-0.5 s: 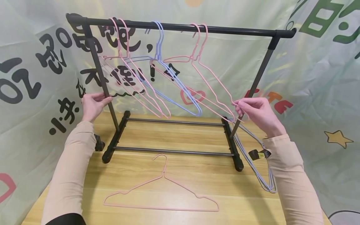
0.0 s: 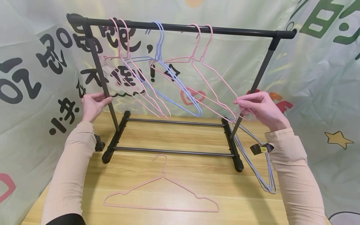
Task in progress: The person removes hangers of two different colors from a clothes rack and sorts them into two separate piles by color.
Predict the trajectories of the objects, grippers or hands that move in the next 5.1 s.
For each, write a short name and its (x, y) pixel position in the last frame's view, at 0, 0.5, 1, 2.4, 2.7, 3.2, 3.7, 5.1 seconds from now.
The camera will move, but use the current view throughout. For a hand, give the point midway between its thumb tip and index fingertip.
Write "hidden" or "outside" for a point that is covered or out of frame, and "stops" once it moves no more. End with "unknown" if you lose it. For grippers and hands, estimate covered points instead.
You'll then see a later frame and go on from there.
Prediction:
pink wire hanger: (208, 79) (224, 81) (243, 81) (247, 72) (243, 76) (228, 107) (207, 141) (172, 190)
right hand: (240, 103) (261, 109) (276, 112) (274, 113) (272, 118) (260, 137) (245, 160) (217, 193)

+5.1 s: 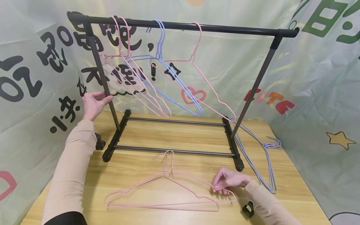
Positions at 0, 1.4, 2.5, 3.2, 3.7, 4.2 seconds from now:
pink wire hanger: (172, 189) (161, 191) stops
pink wire hanger: (193, 79) (193, 79) (192, 80) (199, 81) (223, 81) (240, 82)
right hand: (218, 193) (214, 163) (220, 101) (230, 104) (253, 107) (268, 112)

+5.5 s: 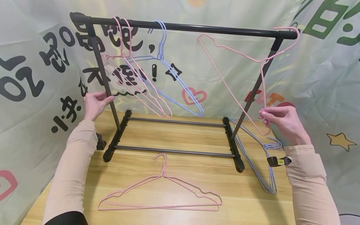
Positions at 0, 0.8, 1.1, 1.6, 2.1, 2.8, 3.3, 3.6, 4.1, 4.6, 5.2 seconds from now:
pink wire hanger: (245, 76) (231, 117) (223, 135) (205, 159) (186, 183) (170, 192) (167, 192) stops
right hand: (265, 114) (260, 145) (256, 158) (241, 175) (227, 191) (212, 199) (208, 196) (208, 194) (208, 191) (209, 174) (206, 109)

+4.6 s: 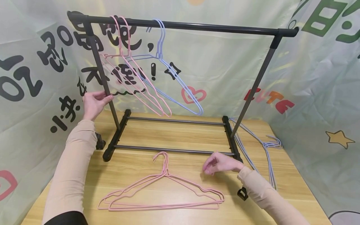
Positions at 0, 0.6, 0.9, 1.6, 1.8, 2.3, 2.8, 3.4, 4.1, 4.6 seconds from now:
blue wire hanger: (165, 76) (165, 76) (164, 76) (195, 78) (208, 80) (231, 81) (241, 80) (242, 76) (246, 75) (249, 88)
right hand: (208, 172) (205, 107) (194, 95) (225, 105) (240, 107) (264, 112) (271, 114) (269, 113) (270, 117) (272, 131)

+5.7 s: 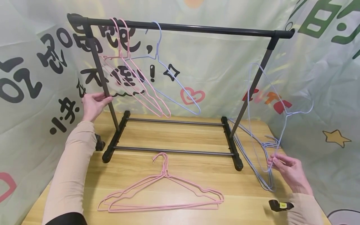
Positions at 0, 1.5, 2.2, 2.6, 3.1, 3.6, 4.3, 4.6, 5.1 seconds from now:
blue wire hanger: (269, 115) (262, 148) (255, 152) stops
blue wire hanger: (161, 76) (161, 76) (161, 76) (160, 76) (159, 77) (209, 79) (239, 80) (239, 78) (246, 73)
right hand: (276, 159) (274, 174) (232, 121) (195, 100) (189, 104) (239, 108) (269, 114) (270, 113) (273, 111)

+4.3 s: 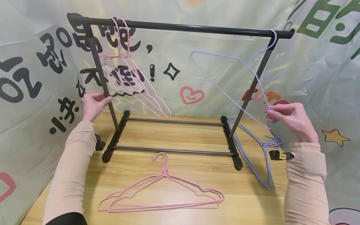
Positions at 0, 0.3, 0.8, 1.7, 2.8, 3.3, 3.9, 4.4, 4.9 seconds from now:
blue wire hanger: (238, 79) (239, 78) (246, 73) (262, 100) (264, 139) (258, 149) stops
right hand: (269, 113) (270, 113) (273, 111) (277, 142) (275, 166) (273, 170) (209, 121) (162, 100) (156, 100)

